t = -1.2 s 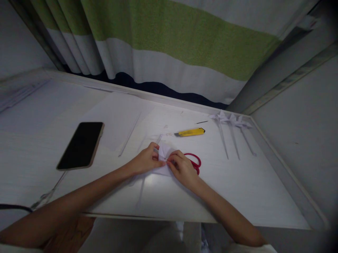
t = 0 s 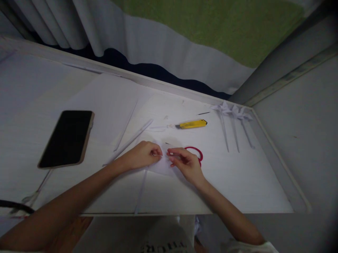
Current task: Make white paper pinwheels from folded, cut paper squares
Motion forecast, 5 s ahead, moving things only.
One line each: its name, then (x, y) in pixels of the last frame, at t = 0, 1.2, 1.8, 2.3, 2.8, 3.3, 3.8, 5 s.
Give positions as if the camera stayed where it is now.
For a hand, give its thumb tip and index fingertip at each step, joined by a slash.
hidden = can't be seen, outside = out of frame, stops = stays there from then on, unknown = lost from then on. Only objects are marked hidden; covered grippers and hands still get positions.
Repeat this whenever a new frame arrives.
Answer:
right hand: (171, 158)/(168, 153) (174, 160)/(170, 156) (172, 158)/(167, 154) (171, 164)/(166, 161) (171, 165)/(166, 163) (168, 166)/(164, 163) (166, 168)/(164, 161) (167, 168)/(164, 159)

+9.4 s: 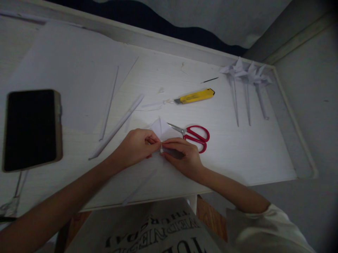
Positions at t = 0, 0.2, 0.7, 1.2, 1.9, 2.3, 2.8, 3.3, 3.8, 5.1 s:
folded white paper square (pinwheel head): (161, 137) (161, 137) (161, 139) (162, 140) (163, 140) (162, 140) (166, 145) (167, 145) (163, 145) (163, 146)
left hand: (162, 145)/(160, 147) (162, 146)/(160, 147) (163, 147)/(161, 148) (163, 147)/(162, 146) (168, 153)/(164, 145) (169, 153)/(165, 145) (168, 152)/(168, 144) (166, 152)/(166, 148) (163, 150)/(162, 146) (164, 150)/(161, 145)
right hand: (164, 154)/(162, 147) (165, 152)/(162, 147) (165, 155)/(163, 145) (171, 149)/(166, 145) (170, 148)/(168, 148) (170, 149)/(167, 148) (197, 130)/(193, 129) (185, 153)/(186, 145) (177, 164)/(167, 159) (181, 154)/(181, 148)

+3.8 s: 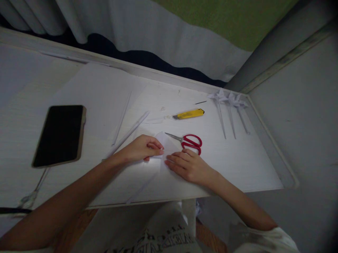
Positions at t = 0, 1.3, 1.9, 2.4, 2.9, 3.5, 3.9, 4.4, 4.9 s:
right hand: (175, 167)/(167, 163) (178, 158)/(178, 154) (171, 158)/(178, 150) (173, 157)/(175, 148) (174, 156)/(173, 147) (168, 158)/(166, 149) (165, 154)/(162, 148) (167, 149)/(168, 145) (169, 150)/(165, 149)

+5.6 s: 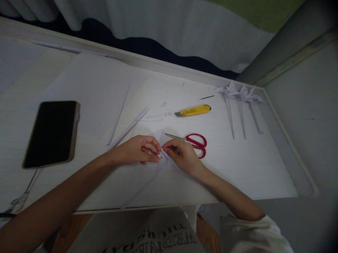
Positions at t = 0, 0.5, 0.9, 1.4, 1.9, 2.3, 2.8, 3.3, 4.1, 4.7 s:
left hand: (160, 161)/(159, 153) (161, 158)/(158, 151) (161, 159)/(160, 153) (162, 159)/(158, 152) (161, 158)/(157, 148) (161, 158)/(158, 150) (161, 156)/(160, 151) (161, 150)/(161, 148) (158, 151)/(162, 150) (156, 152)/(161, 151)
right hand: (166, 149)/(162, 150) (166, 149)/(160, 148) (167, 148)/(161, 146) (166, 149)/(160, 148) (166, 149)/(160, 148) (166, 150)/(160, 148) (165, 149)/(162, 147) (165, 149)/(163, 148) (156, 168)/(156, 156) (152, 164)/(152, 159)

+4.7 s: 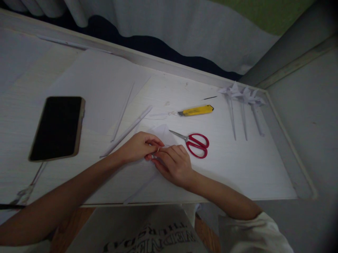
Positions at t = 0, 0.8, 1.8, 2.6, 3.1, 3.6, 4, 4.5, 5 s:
left hand: (158, 149)/(164, 149) (160, 146)/(161, 146) (159, 146)/(161, 146) (158, 146)/(161, 144) (159, 146)/(161, 145) (159, 145)/(161, 145) (160, 146)/(162, 145) (160, 146)/(162, 146) (159, 146)/(158, 144)
right hand: (155, 161)/(155, 157) (157, 159)/(156, 155) (160, 156)/(159, 152) (160, 156)/(159, 152) (161, 155)/(159, 151) (160, 155)/(159, 151) (160, 155)/(159, 150) (159, 156)/(160, 147) (158, 156)/(158, 149)

